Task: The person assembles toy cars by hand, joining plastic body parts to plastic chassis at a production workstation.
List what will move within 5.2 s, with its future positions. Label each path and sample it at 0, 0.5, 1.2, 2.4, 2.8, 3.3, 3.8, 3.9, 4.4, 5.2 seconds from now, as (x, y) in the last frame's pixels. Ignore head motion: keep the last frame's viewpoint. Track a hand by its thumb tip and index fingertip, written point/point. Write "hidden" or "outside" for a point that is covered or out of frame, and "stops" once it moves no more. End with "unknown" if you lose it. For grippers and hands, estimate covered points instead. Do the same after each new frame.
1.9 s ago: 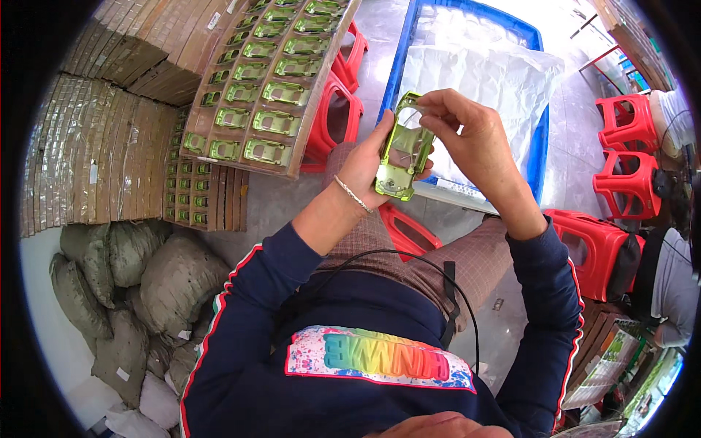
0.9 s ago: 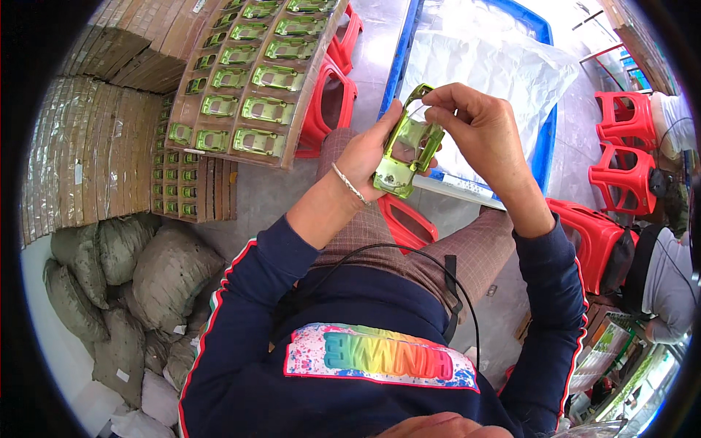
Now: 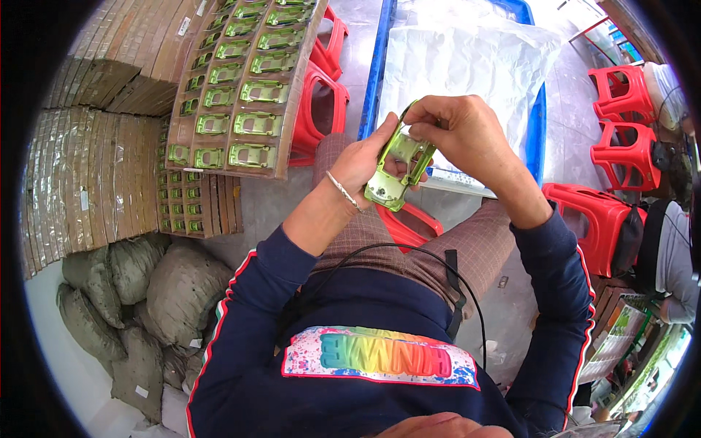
green toy car body: (399, 159) (404, 162) (396, 149) (349, 129) (323, 128) (190, 124) (191, 112) (182, 130) stops
green toy car body: (188, 106) (188, 106) (188, 106) (188, 106) (188, 106) (188, 106) (188, 106) (188, 106) (193, 105) (167, 86)
left hand: (388, 113)/(423, 138) (405, 173)/(422, 155) (386, 133)/(387, 117) (352, 137)/(359, 129) (332, 133)/(334, 127) (218, 115)/(220, 116) (187, 121)/(185, 123) (173, 127)/(172, 119) (181, 125)/(192, 107) (177, 114)/(181, 95)
right hand: (419, 127)/(413, 121) (414, 134)/(418, 127) (403, 119)/(414, 100) (364, 118)/(371, 108) (336, 111)/(341, 102) (305, 95)/(304, 73) (467, 66)/(468, 60) (460, 52)/(461, 47) (489, 17)/(500, 20) (498, 18)/(496, 9)

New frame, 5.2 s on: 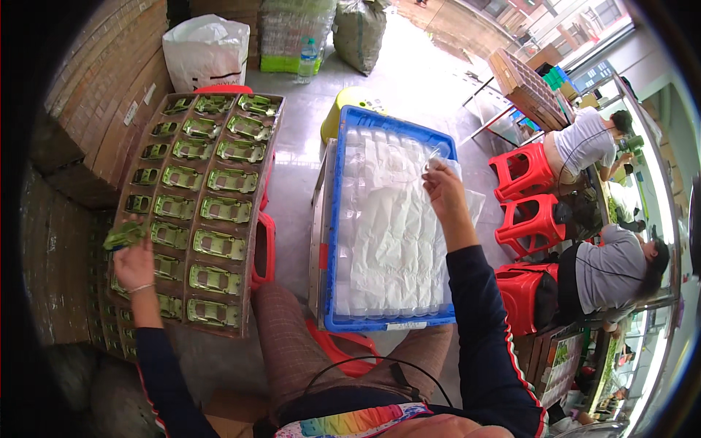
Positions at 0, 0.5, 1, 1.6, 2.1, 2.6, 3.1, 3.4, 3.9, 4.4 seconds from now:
green toy car body: (126, 234) (344, 295) (384, 322) (378, 338) (372, 334) (380, 337) (381, 341) (381, 342) (382, 347) (374, 344)
clear plastic car window: (434, 159) (354, 279) (367, 295) (387, 318) (378, 326) (386, 328) (386, 333) (382, 331) (379, 335) hidden
left hand: (122, 248)/(125, 222) (343, 284)/(346, 275) (387, 311)/(387, 295) (354, 309)/(391, 308) (346, 305)/(385, 309) (357, 306)/(392, 311) (360, 307)/(394, 312) (359, 307)/(390, 315) (355, 310)/(384, 320) (368, 325)/(366, 317)
right hand: (431, 173)/(430, 162) (361, 293)/(358, 268) (399, 313)/(392, 300) (400, 305)/(400, 297) (391, 314)/(387, 305) (399, 315)/(395, 308) (396, 317)/(394, 312) (394, 318)/(393, 308) (389, 326)/(394, 319) (383, 322)/(386, 319)

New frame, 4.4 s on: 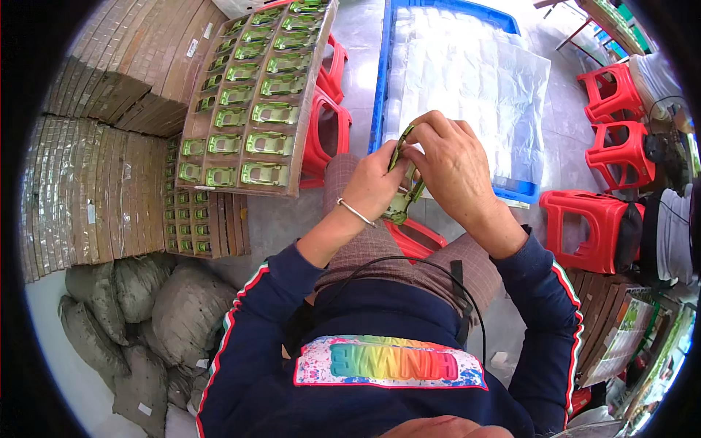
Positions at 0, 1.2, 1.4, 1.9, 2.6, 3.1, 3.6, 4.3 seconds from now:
green toy car body: (405, 175) (367, 155) (249, 127) (195, 130) (197, 126) stops
green toy car body: (205, 104) (205, 104) (205, 104) (205, 104) (213, 105) (193, 102) (293, 54) (395, 167)
left hand: (406, 160)/(408, 155) (373, 138)/(370, 134) (246, 114)/(248, 107) (198, 130)/(190, 139) (208, 107)/(212, 92) (179, 111)/(182, 109) (279, 65)/(305, 42) (371, 141)/(404, 137)
right hand: (417, 149)/(420, 144) (393, 143)/(389, 127) (411, 136)/(407, 118) (460, 121)/(458, 116) (462, 25)/(462, 28) (455, 32)/(467, 29) (476, 30)/(481, 19) (416, 142)/(418, 125)

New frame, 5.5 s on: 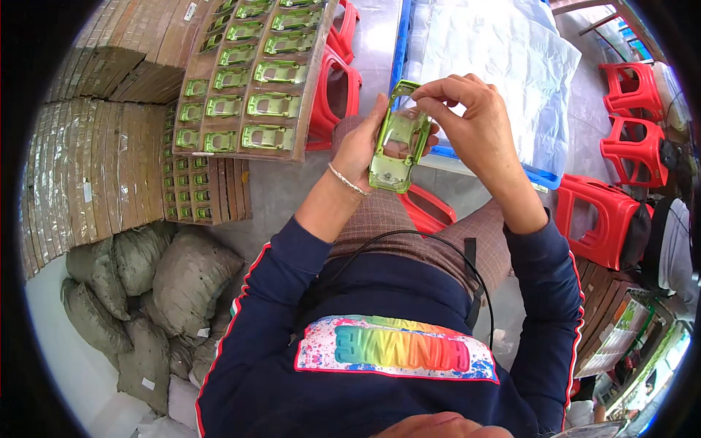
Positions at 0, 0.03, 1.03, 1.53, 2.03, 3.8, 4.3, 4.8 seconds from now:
green toy car body: (401, 137) (401, 137) (415, 139) (414, 146) (423, 151) (204, 63) (200, 64) (196, 65)
clear plastic car window: (406, 118) (406, 118) (421, 124) (416, 138) hidden hidden hidden hidden
left hand: (375, 93)/(424, 109) (377, 93)/(425, 109) (392, 92)/(436, 110) (397, 105)/(429, 121) (420, 148)/(428, 124) (225, 66)/(211, 72) (207, 60)/(210, 43) (207, 46)/(214, 35)
right hand: (424, 105)/(423, 100) (425, 104)/(424, 99) (436, 104)/(432, 100) (433, 125)/(441, 121) (434, 133)/(439, 118) (461, 59)/(462, 53) outside (441, 6)/outside

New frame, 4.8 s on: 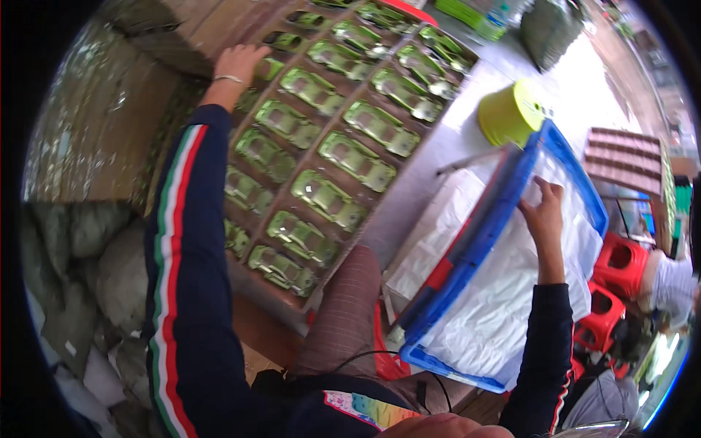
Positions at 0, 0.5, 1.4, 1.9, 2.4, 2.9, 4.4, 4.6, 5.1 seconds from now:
green toy car body: (266, 69) (231, 91) (454, 367) (442, 388) (439, 385) (438, 395) (429, 376) (426, 366) (333, 236)
clear plastic car window: hidden hidden (460, 365) (455, 383) (451, 374) (442, 380) hidden hidden hidden
left hand: (250, 62)/(266, 50) (235, 83)/(241, 72) (459, 357)/(474, 332) (448, 348)/(468, 354) (444, 348)/(466, 356) (442, 351)/(460, 367) (418, 355)/(442, 338) (416, 347)/(438, 326) (334, 201)/(337, 184)
right hand: (521, 200)/(537, 179) (527, 184)/(538, 167) (481, 367)/(481, 358) (480, 379)/(483, 371) (476, 371)/(476, 361) (460, 379)/(468, 378) (444, 355)/(455, 346) (441, 344)/(452, 338) (460, 325)/(469, 301)

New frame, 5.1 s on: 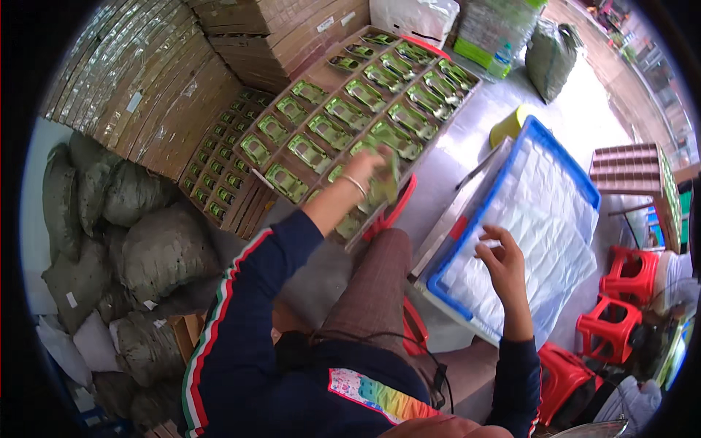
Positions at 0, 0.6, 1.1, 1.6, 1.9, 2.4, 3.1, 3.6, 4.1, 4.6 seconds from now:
green toy car body: (383, 170) (334, 78) (331, 77) stops
green toy car body: (344, 64) (344, 64) (344, 64) (351, 63) (331, 50) (388, 93) (469, 225) (485, 283) (469, 295) (472, 289)
clear plastic car window: hidden hidden hidden hidden hidden hidden (524, 237) (501, 276) (517, 281) (504, 264)
white tissue paper sheet: (531, 263) (531, 263) (555, 251) (539, 294) (545, 279) stops
left hand: (383, 158)/(386, 150) (309, 79)/(305, 79) (326, 69)/(335, 57) (319, 63)/(339, 56) (308, 58)/(307, 43) (347, 96)/(364, 94) (466, 214)/(477, 215) (487, 286)/(498, 261) (462, 258)/(484, 275) (464, 254)/(486, 273)
right hand: (479, 247)/(484, 229) (549, 187)/(548, 183) (553, 222)/(555, 219) (544, 235)/(543, 230) (528, 210)/(519, 192) (526, 204)/(517, 192) (534, 255)/(529, 233) (506, 287)/(511, 271) (517, 287)/(522, 271) (509, 270)/(513, 262)

